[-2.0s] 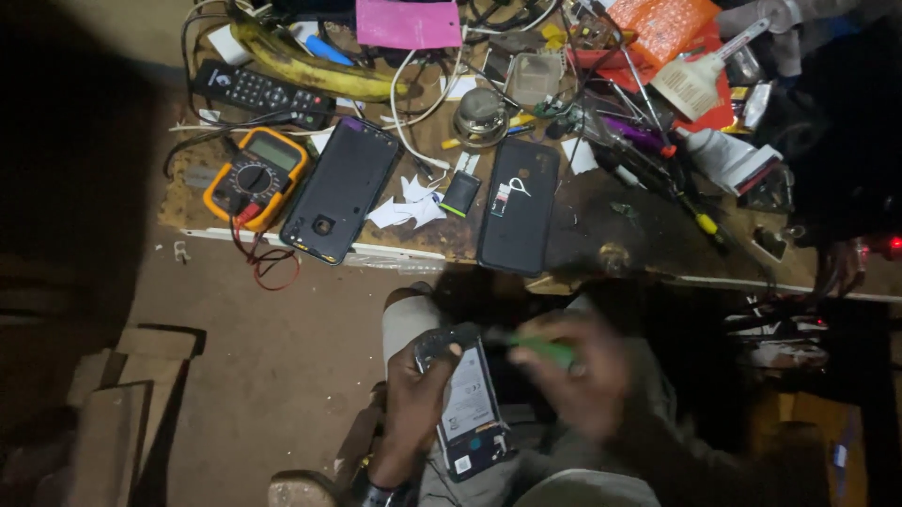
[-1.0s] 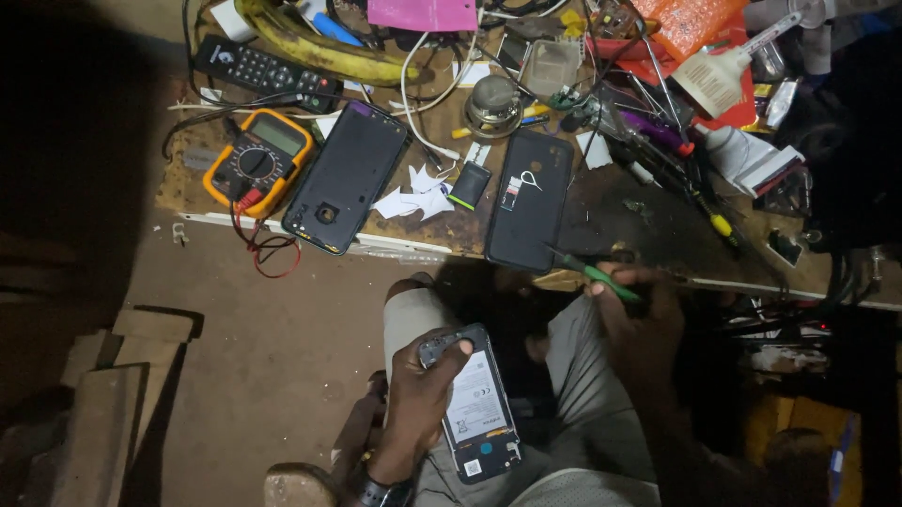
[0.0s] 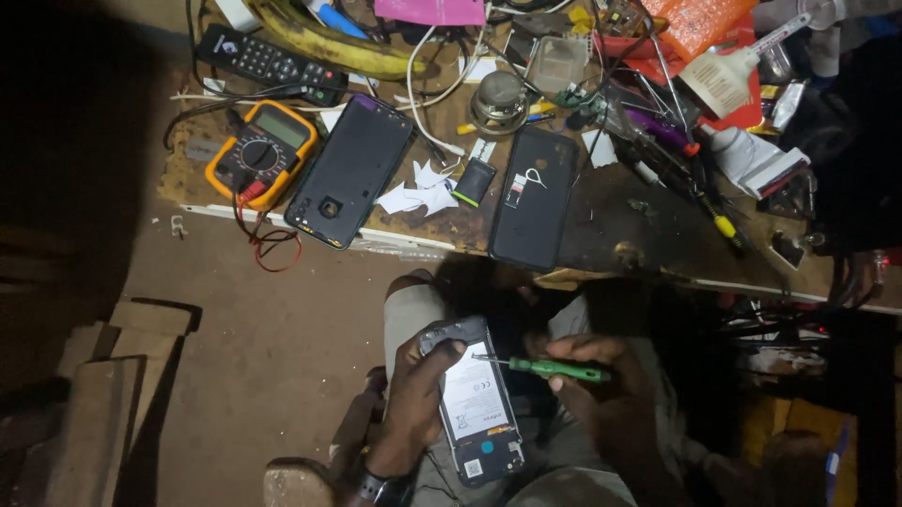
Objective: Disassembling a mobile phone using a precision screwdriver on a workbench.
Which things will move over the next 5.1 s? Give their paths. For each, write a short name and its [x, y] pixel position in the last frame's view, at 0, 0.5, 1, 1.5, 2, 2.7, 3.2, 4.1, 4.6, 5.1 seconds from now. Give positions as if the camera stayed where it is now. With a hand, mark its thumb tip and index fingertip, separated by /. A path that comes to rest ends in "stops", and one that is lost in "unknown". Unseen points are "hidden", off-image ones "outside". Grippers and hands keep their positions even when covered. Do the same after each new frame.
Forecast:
green precision screwdriver: [550, 368] [551, 366] [549, 366] [559, 364] [558, 362] [555, 364] [544, 365] [518, 343] [528, 347] [532, 342]
left hand: [463, 344]/[466, 346] [474, 348]/[468, 346] [473, 347]/[466, 345] [468, 344]/[472, 338] [475, 340]/[471, 356] [481, 345]/[479, 332] [478, 343]/[477, 339] [470, 337]/[470, 350] [468, 333]/[461, 353] [473, 335]/[475, 340]
right hand: [553, 385]/[577, 363] [555, 384]/[578, 360] [555, 381]/[579, 363] [564, 377]/[592, 361] [569, 381]/[595, 374] [562, 388]/[585, 371] [537, 385]/[550, 352] [516, 362]/[512, 337] [527, 360]/[522, 334] [523, 349]/[532, 342]

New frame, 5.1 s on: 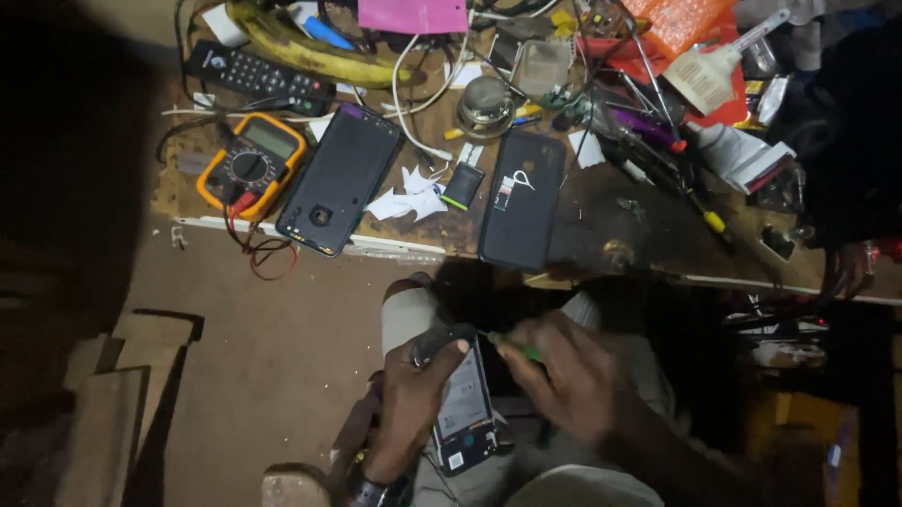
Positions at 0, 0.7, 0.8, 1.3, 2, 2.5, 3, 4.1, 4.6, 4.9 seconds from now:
opened smartphone with exposed battery: [457, 400] [455, 401] [455, 400] [457, 402] [461, 378] [466, 387] [465, 386] [463, 398] stops
green precision screwdriver: [517, 346] [513, 343] [514, 345] [523, 346] [567, 389] [578, 381] [586, 366] [569, 261] stops
left hand: [462, 340]/[465, 345] [459, 339]/[454, 353] [461, 340]/[447, 366] [464, 342]/[452, 365] [480, 372]/[478, 351] [492, 385]/[486, 362] [490, 383]/[485, 360] [455, 351]/[457, 363] [457, 352]/[462, 351] [458, 353]/[461, 353]
right hand: [508, 354]/[517, 346] [506, 362]/[514, 331] [506, 359]/[515, 334] [511, 361]/[519, 329] [566, 406]/[569, 379] [596, 419]/[615, 381] [598, 395]/[623, 366] [568, 275]/[584, 255] stops

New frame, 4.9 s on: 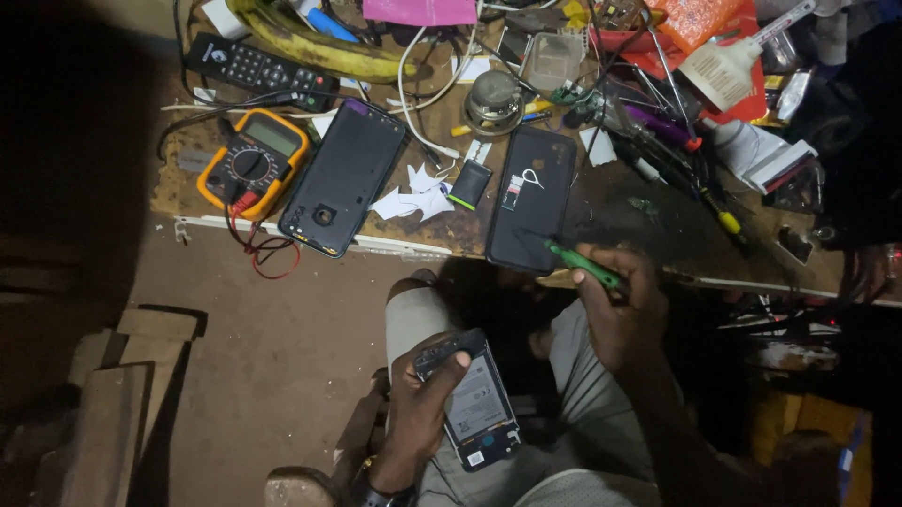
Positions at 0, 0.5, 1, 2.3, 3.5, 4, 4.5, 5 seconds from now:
opened smartphone with exposed battery: [471, 400] [472, 404] [519, 358] [501, 382] [504, 391] [505, 382] [499, 377] [500, 373]
green precision screwdriver: [579, 261] [586, 264] [595, 280] [618, 268] [596, 271] [598, 273] [589, 341] [580, 347]
left hand: [466, 354]/[469, 354] [469, 354]/[468, 365] [541, 304]/[537, 257] [506, 329]/[513, 325] [512, 338]/[515, 333] [516, 334]/[523, 313] [492, 339]/[493, 318] [506, 337]/[500, 326]
right hand: [577, 276]/[594, 257] [588, 277]/[601, 261] [595, 292]/[616, 279] [624, 283]/[633, 270] [596, 283]/[616, 267] [600, 284]/[619, 273] [607, 346]/[617, 337] [593, 351]/[604, 342]

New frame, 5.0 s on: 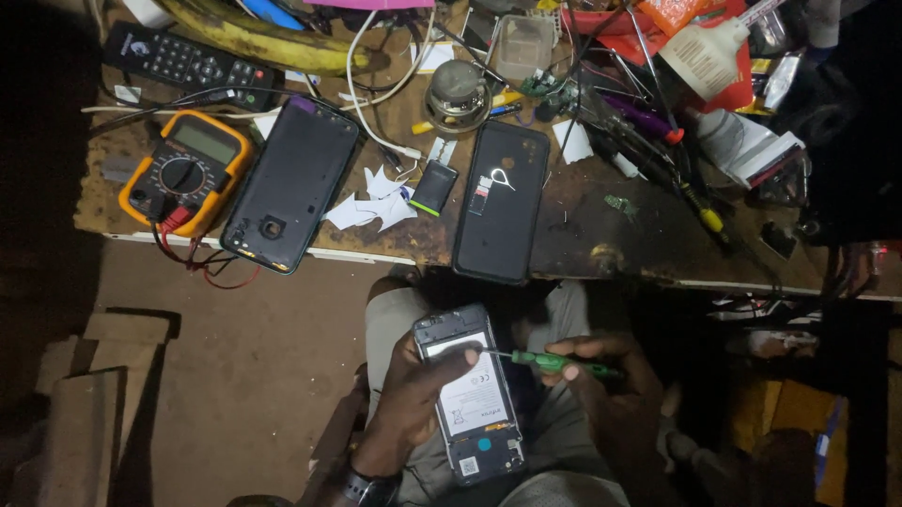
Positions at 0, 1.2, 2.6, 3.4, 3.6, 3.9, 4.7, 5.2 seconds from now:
opened smartphone with exposed battery: [469, 393] [468, 385] [468, 385] [467, 381] [469, 383] [470, 383] [468, 381] [482, 423]
green precision screwdriver: [554, 362] [568, 353] [566, 353] [552, 368] [541, 367] [537, 361] [545, 361] [573, 406]
left hand: [475, 354]/[470, 340] [477, 351]/[476, 321] [479, 351]/[477, 315] [482, 352]/[476, 312] [485, 353]/[477, 315] [485, 352]/[480, 313] [486, 347]/[479, 313] [495, 383]/[490, 349]
right hand: [567, 367]/[578, 357] [593, 360]/[601, 353] [592, 358]/[598, 357] [569, 405]/[568, 379] [553, 425]/[552, 408] [548, 405]/[536, 385] [559, 395]/[540, 359] [574, 425]/[572, 394]

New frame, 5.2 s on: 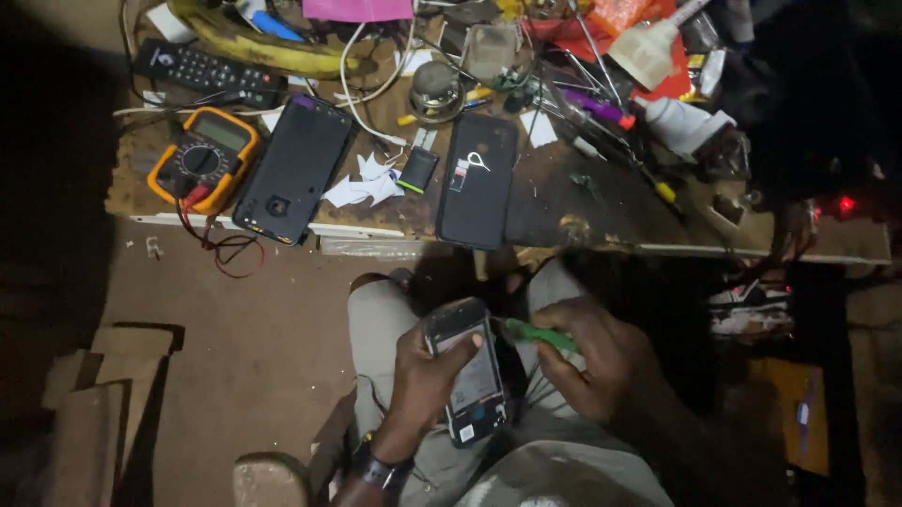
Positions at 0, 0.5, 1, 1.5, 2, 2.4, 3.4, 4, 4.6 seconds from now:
opened smartphone with exposed battery: [468, 372] [479, 409] [462, 392] [440, 379] [438, 377] [459, 395] stops
green precision screwdriver: [540, 334] [533, 365] [534, 344] [506, 337] [500, 331] [515, 364] hidden hidden hidden
left hand: [477, 334]/[473, 309] [489, 369]/[487, 337] [471, 352]/[468, 320] [445, 336]/[440, 310] [445, 336]/[439, 308] [475, 353]/[465, 329] [462, 348]/[464, 329] [460, 342]/[460, 328] [463, 347]/[461, 336]
right hand: [542, 349]/[538, 323] [538, 383]/[529, 361] [525, 349]/[538, 321] [499, 348]/[508, 331] [483, 342]/[492, 319] [485, 363]/[498, 351] [549, 301]/[546, 298] [557, 313]/[553, 286] [561, 297]/[561, 287]

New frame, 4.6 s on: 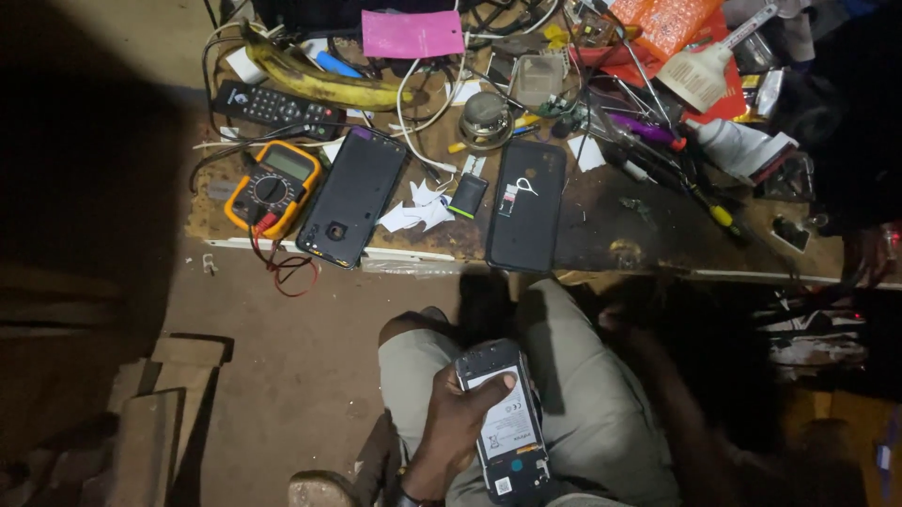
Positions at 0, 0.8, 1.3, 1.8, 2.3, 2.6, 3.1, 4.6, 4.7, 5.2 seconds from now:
left hand: [512, 376]/[508, 364] [512, 373]/[511, 362] [510, 378]/[508, 364] [504, 374]/[500, 358] [495, 378]/[500, 366] [489, 376]/[499, 362] [497, 376]/[501, 353] [492, 389]/[507, 365] stops
right hand: [605, 322]/[605, 312] [603, 321]/[599, 314] [598, 319]/[593, 316] [646, 360]/[647, 355] [579, 416]/[595, 403] [586, 408]/[600, 397] [584, 411]/[599, 399] [587, 393]/[596, 386] [585, 393]/[595, 388] [579, 409]/[590, 400]

